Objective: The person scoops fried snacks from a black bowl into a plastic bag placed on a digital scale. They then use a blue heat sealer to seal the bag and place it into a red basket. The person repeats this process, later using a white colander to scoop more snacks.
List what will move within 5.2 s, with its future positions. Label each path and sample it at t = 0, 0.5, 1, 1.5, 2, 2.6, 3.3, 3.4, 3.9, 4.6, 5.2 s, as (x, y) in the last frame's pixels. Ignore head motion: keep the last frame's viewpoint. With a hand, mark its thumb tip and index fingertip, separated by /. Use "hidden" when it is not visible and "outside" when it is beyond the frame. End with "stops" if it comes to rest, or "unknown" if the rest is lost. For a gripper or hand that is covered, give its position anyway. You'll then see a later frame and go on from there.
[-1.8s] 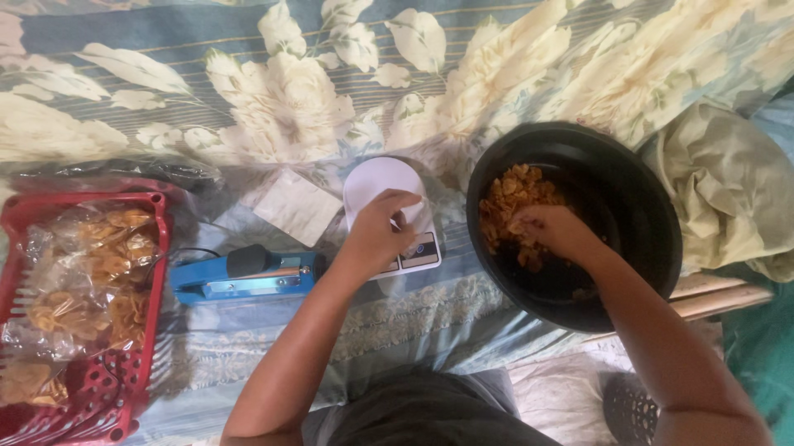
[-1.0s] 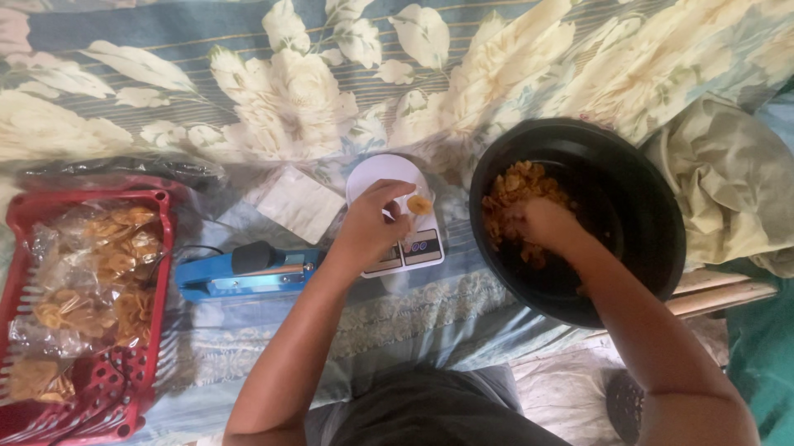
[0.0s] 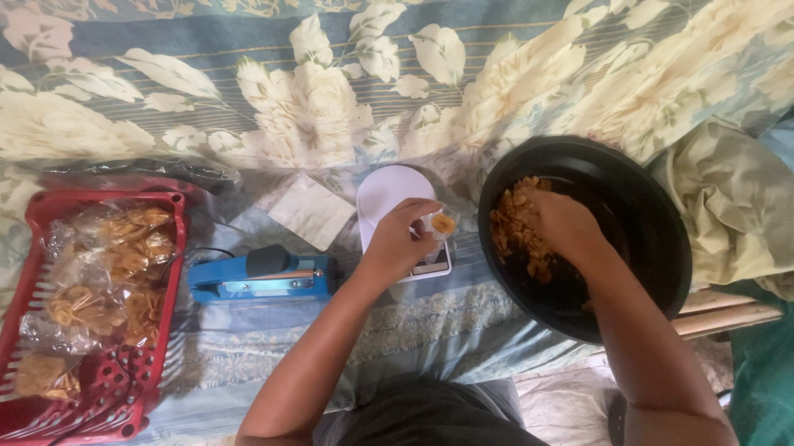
small clear plastic bag: (439, 224) (427, 232) (418, 218) (422, 224) (424, 225) (436, 230) (428, 224) stops
left hand: (433, 244)/(441, 208) (421, 240)/(432, 212) (408, 224)/(424, 191) (409, 229)/(425, 197) (411, 227)/(427, 195) (425, 232)/(443, 204) (422, 228)/(432, 196) (422, 232)/(434, 198) (423, 226)/(432, 195) (426, 232)/(436, 204) (423, 228)/(435, 197)
right hand: (521, 213)/(521, 186) (445, 240)/(428, 229) (509, 249)/(496, 234) (538, 208)/(532, 199) (532, 194)/(526, 184) (538, 192)/(538, 184) (515, 218)/(526, 178) (523, 226)/(520, 196) (560, 203)/(547, 200) (525, 190)/(530, 180) (547, 249)/(544, 236)

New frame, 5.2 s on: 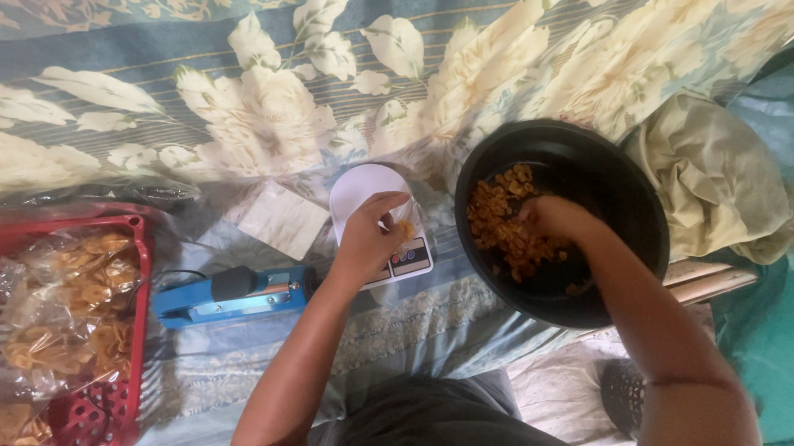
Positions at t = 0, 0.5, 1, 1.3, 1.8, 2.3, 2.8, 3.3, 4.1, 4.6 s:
small clear plastic bag: (404, 224) (423, 230) (413, 220) (412, 223) (406, 225) stops
left hand: (398, 228)/(407, 195) (417, 235)/(425, 204) (409, 227)/(415, 192) (405, 227)/(414, 194) (397, 230)/(408, 198) stops
right hand: (527, 236)/(523, 223) (462, 216)/(457, 208) (487, 217)/(481, 191) (531, 202)/(520, 194) (500, 235)/(491, 218) (530, 215)/(525, 211) (489, 234)/(480, 219) (533, 203)/(525, 198) (538, 192)/(531, 189) (515, 217)/(498, 209)

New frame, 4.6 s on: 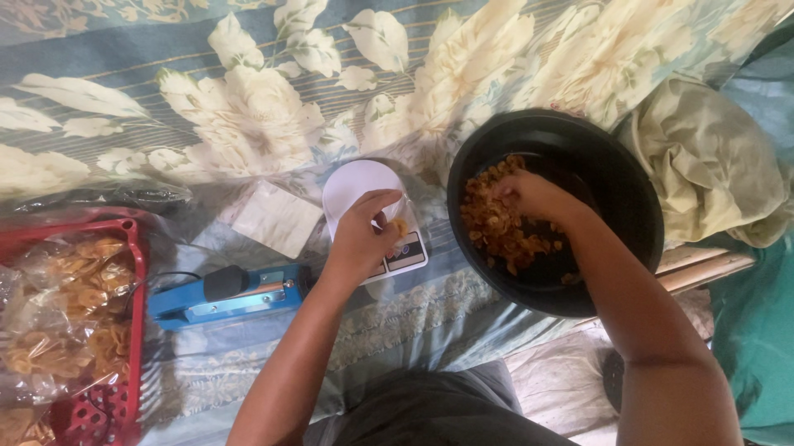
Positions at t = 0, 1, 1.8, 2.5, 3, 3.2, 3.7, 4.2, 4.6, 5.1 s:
small clear plastic bag: (398, 222) (393, 220) (402, 226) (405, 223) (412, 222) (416, 220) (388, 213) stops
golden fried chip: hidden hidden hidden hidden (481, 167) (435, 198) hidden hidden hidden hidden
left hand: (392, 226)/(400, 193) (387, 228)/(393, 193) (392, 232)/(404, 198) (396, 231)/(407, 195) (408, 226)/(415, 194) (411, 227)/(416, 194) (387, 218)/(385, 186) (385, 219)/(389, 186) stops
right hand: (511, 209)/(494, 202) (510, 162)/(517, 145) (534, 183)/(511, 175) (489, 188)/(496, 184) (486, 173)/(495, 166) (444, 203)/(453, 192) (484, 222)/(472, 193) (519, 195)/(517, 177) (513, 198)/(506, 195) (502, 205)/(501, 199)

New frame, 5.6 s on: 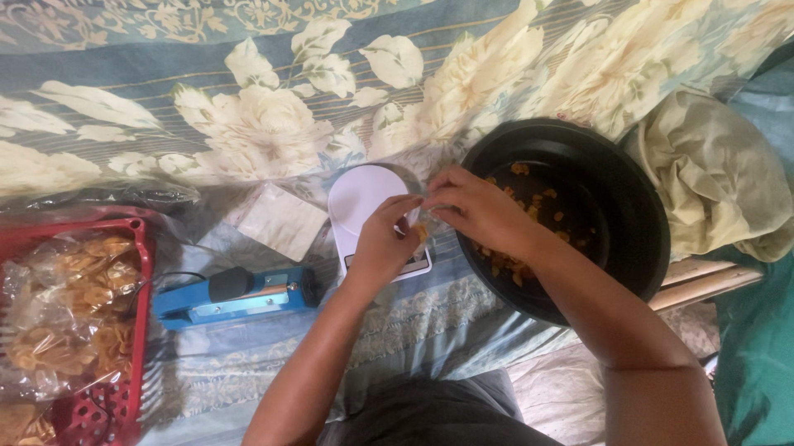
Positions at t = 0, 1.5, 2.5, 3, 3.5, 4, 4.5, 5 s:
small clear plastic bag: (422, 225) (393, 217) (418, 219) (399, 216) (427, 221) (410, 216) (421, 218) (412, 214)
left hand: (415, 232)/(421, 201) (383, 225)/(389, 189) (408, 229)/(414, 196) (391, 224)/(397, 187) (414, 230)/(424, 196) (403, 225)/(410, 191) (416, 231)/(420, 195) (407, 223)/(412, 189)
right hand: (435, 217)/(428, 208) (501, 215)/(493, 208) (464, 199)/(461, 190) (495, 213)/(490, 203) (468, 203)/(470, 196) (494, 216)/(491, 205) (454, 204)/(442, 188) (497, 225)/(486, 210)

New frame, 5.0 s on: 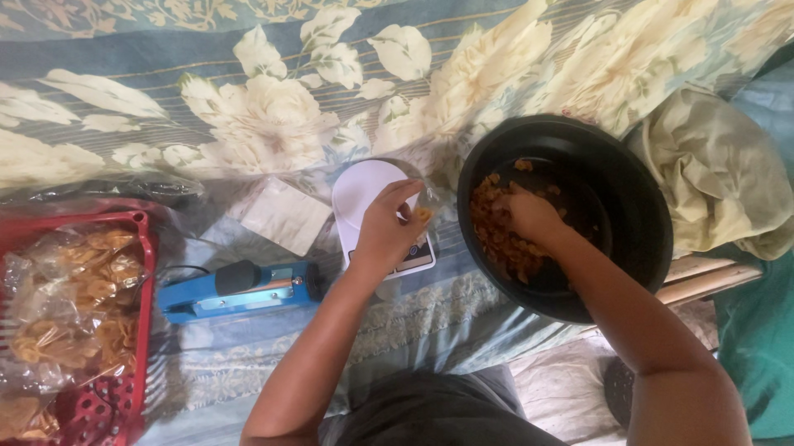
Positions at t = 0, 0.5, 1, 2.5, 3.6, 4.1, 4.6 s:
small clear plastic bag: (422, 209) (431, 211) (407, 203) (417, 207) (436, 212) (415, 202) (416, 204)
left hand: (416, 218)/(422, 184) (425, 224)/(431, 186) (397, 210)/(403, 176) (408, 217)/(414, 181) (425, 219)/(432, 187) (405, 211)/(411, 176) (407, 210)/(414, 175)
right hand: (504, 222)/(494, 207) (452, 202)/(450, 189) (522, 275)/(540, 232) (520, 209)/(522, 197) (463, 201)/(450, 179) (506, 231)/(497, 220) (534, 192)/(528, 183)

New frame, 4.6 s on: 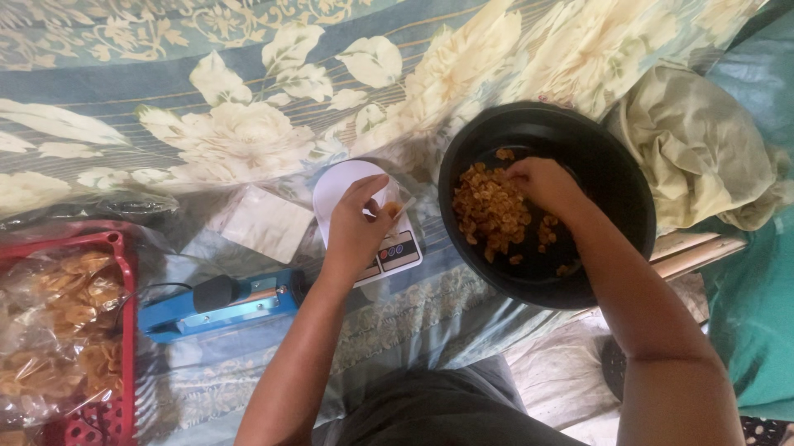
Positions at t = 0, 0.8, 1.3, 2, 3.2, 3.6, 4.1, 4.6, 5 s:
small clear plastic bag: (392, 204) (388, 205) (391, 204) (389, 204) (392, 207) (408, 208) (413, 209) (395, 202) (394, 206)
golden fried chip: hidden hidden hidden hidden hidden (513, 154) (415, 199) hidden hidden
left hand: (383, 212)/(387, 175) (382, 212)/(383, 177) (382, 211)/(388, 177) (379, 210)/(384, 175) (382, 213)/(388, 178) (401, 218)/(402, 181) (414, 219)/(413, 185) (388, 210)/(389, 175) (384, 213)/(387, 179)
right hand: (514, 181)/(507, 172) (520, 194)/(511, 194) (490, 193)/(486, 184) (524, 175)/(525, 163) (499, 160)/(509, 156) (499, 146)/(509, 147) (413, 201)/(416, 196) (516, 172)/(510, 170) (522, 210)/(526, 200)

